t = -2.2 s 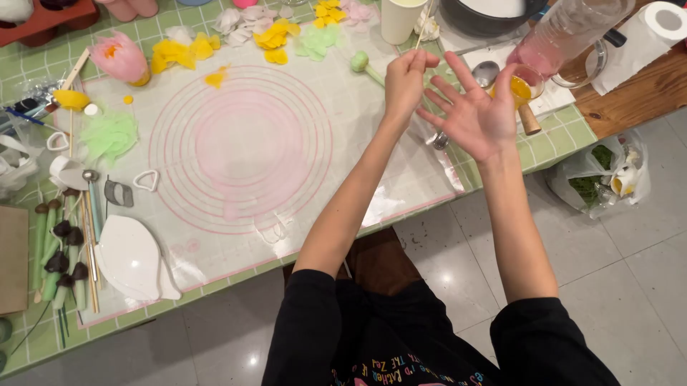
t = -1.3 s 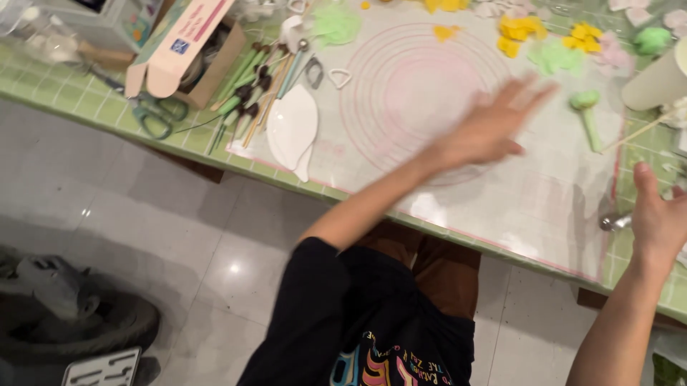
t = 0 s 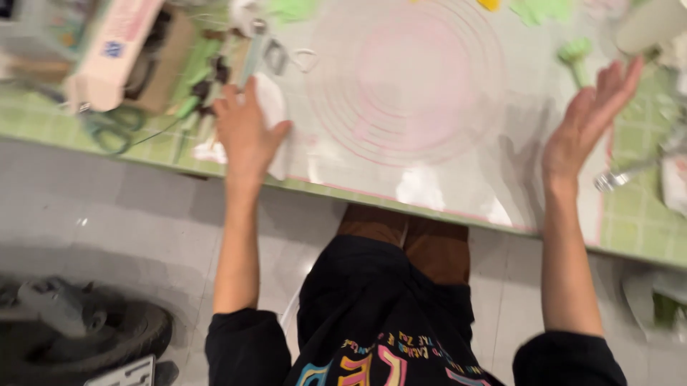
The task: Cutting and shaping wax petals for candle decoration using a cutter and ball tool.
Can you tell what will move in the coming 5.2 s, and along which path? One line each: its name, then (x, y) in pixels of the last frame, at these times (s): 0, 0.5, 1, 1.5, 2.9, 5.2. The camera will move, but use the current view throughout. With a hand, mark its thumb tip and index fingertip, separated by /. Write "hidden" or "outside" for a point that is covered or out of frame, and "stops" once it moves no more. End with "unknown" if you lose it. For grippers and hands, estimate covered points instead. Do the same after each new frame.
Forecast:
white leaf-shaped silicone mold half: (270, 110) (263, 91) (268, 89) (253, 106) (524, 170) (524, 186)
white leaf-shaped silicone mold half: (303, 154) (303, 154) (303, 154) (303, 154) (278, 106) (296, 142)
left hand: (290, 130)/(249, 80) (290, 119)/(269, 65) (293, 120)/(264, 71) (258, 104)/(235, 66) (264, 113)/(233, 82) outside
right hand: (584, 93)/(638, 70) outside (639, 115)/(592, 92) (583, 153)/(540, 140) (549, 170)/(564, 142) (575, 117)/(570, 112)

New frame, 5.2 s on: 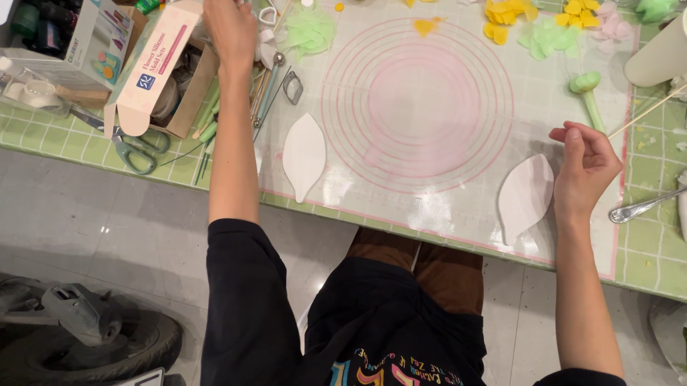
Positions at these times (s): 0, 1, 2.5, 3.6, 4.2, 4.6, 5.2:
metal petal cutter: (292, 87) (292, 87) (289, 81) (456, 131) (459, 135) stops

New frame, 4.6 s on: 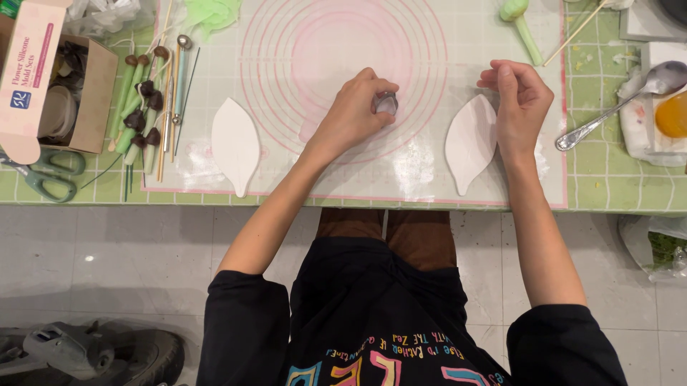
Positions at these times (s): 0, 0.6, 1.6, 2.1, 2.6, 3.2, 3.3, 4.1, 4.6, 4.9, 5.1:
metal petal cutter: (385, 104) (385, 107) (389, 102) (384, 98) (381, 87) (465, 121) (463, 128) (457, 143) (455, 130) (452, 130) (462, 132)
pink wax petal: hidden hidden hidden hidden hidden (467, 122) (466, 131) (459, 131) (455, 131) (452, 129) (469, 130)
left hand: (390, 119)/(394, 91) (389, 129)/(392, 92) (387, 111)/(390, 92) (388, 107)/(387, 85) (380, 88)/(374, 62) (442, 118)/(446, 79) (452, 122)/(459, 86) (466, 151)/(480, 137) (454, 161)/(474, 111) (454, 154)/(469, 116) (461, 158)/(485, 116)
right hand: (505, 66)/(492, 65) (502, 68)/(489, 67) (478, 80)/(480, 65) (416, 145)/(437, 78) (419, 140)/(440, 73) (507, 126)/(445, 99) (507, 126)/(438, 114) (493, 147)/(440, 127) (509, 119)/(439, 116) (474, 126)/(452, 122) (492, 119)/(466, 117)

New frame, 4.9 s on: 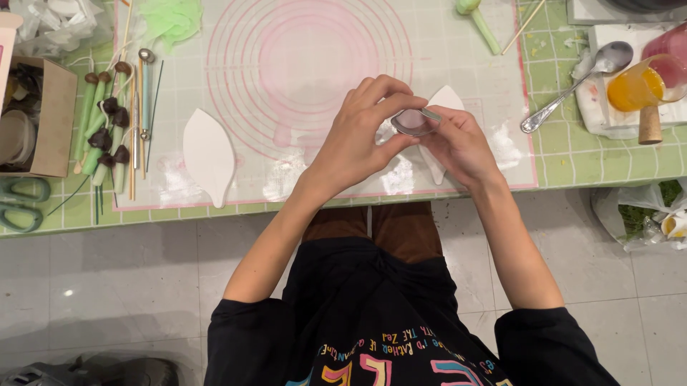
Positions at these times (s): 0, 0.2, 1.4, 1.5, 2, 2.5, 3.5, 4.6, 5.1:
white leaf-shaped silicone mold half: (208, 155) (208, 155) (208, 155) (208, 155) (208, 155) (208, 155) (203, 143) (411, 128) (420, 116)
metal petal cutter: (414, 121) (425, 122) (431, 71) stops
pink wax petal: (411, 120) (428, 119) (458, 128) (453, 136) (443, 153) (438, 150) (436, 147) (442, 147) (442, 147)
left hand: (415, 144)/(423, 106) (421, 146)/(436, 104) (447, 121)/(443, 118) (449, 133)/(440, 128) (440, 153)/(429, 155) (436, 151)/(425, 145) (232, 161)/(184, 131) (401, 125)/(410, 106) (416, 114)/(420, 97)
right hand: (434, 115)/(413, 113) (450, 106)/(426, 107) (486, 85)/(462, 131) (475, 94)/(458, 139) (457, 120)/(450, 146) (447, 159)/(449, 144) (440, 161)/(445, 149) (452, 163)/(454, 155) (451, 164)/(453, 158)

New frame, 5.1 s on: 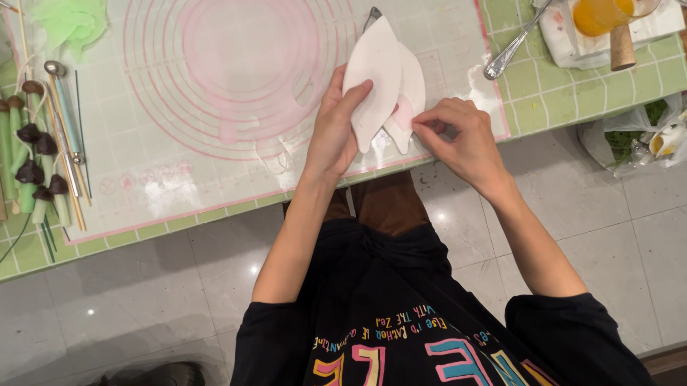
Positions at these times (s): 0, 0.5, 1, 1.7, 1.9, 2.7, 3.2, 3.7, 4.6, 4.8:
white leaf-shaped silicone mold half: (372, 81) (388, 79) (357, 82) (351, 88) (351, 88) (348, 90) (349, 90) (369, 94) (391, 83) (387, 79)
left hand: (366, 82)/(368, 60) (366, 76)/(372, 60) (337, 80)/(341, 64) (331, 86)/(336, 70) (331, 86)/(336, 69) (327, 87)/(332, 71) (330, 89)/(335, 72) (352, 91)/(355, 74) (373, 78)/(371, 61) (371, 75)/(368, 55)
right hand: (417, 129)/(418, 123) (421, 119)/(416, 115) (419, 117)/(423, 103) (412, 119)/(396, 108) (416, 119)/(406, 104) (414, 118)/(409, 113) (418, 128)/(409, 119) (407, 134)/(415, 121) (420, 123)/(426, 117) (431, 104)/(431, 91)

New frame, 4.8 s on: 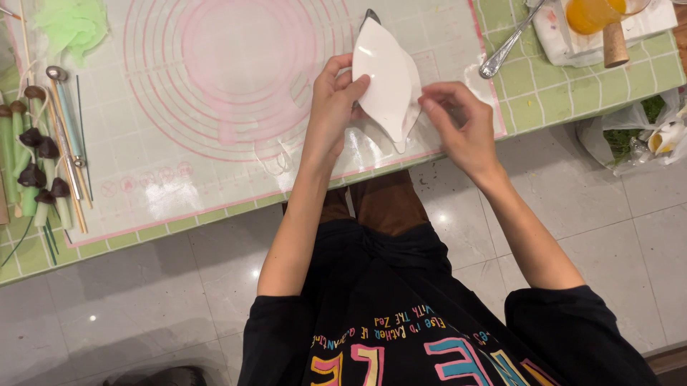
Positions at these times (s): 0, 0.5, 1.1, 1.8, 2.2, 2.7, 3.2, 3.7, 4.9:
white leaf-shaped silicone mold half: (413, 94) (413, 94) (413, 94) (390, 87) (387, 85) (382, 83) (382, 80) (386, 77) (385, 84)
white leaf-shaped silicone mold half: (382, 80) (402, 85) (399, 92) (395, 86) stops
left hand: (366, 77)/(363, 58) (391, 88)/(381, 54) (390, 95)/(374, 61) (398, 158)/(396, 150) (393, 160)/(391, 154) (384, 140)/(398, 115) (393, 148)/(398, 109) (383, 124)/(393, 117) (388, 126)/(389, 101)
right hand: (426, 105)/(426, 92) (424, 93)/(425, 72) (416, 101)/(425, 79) (420, 127)/(414, 114) (419, 153)/(409, 134) (408, 137)/(406, 126) (413, 130)/(406, 118) (410, 138)/(409, 104) (429, 107)/(410, 101)

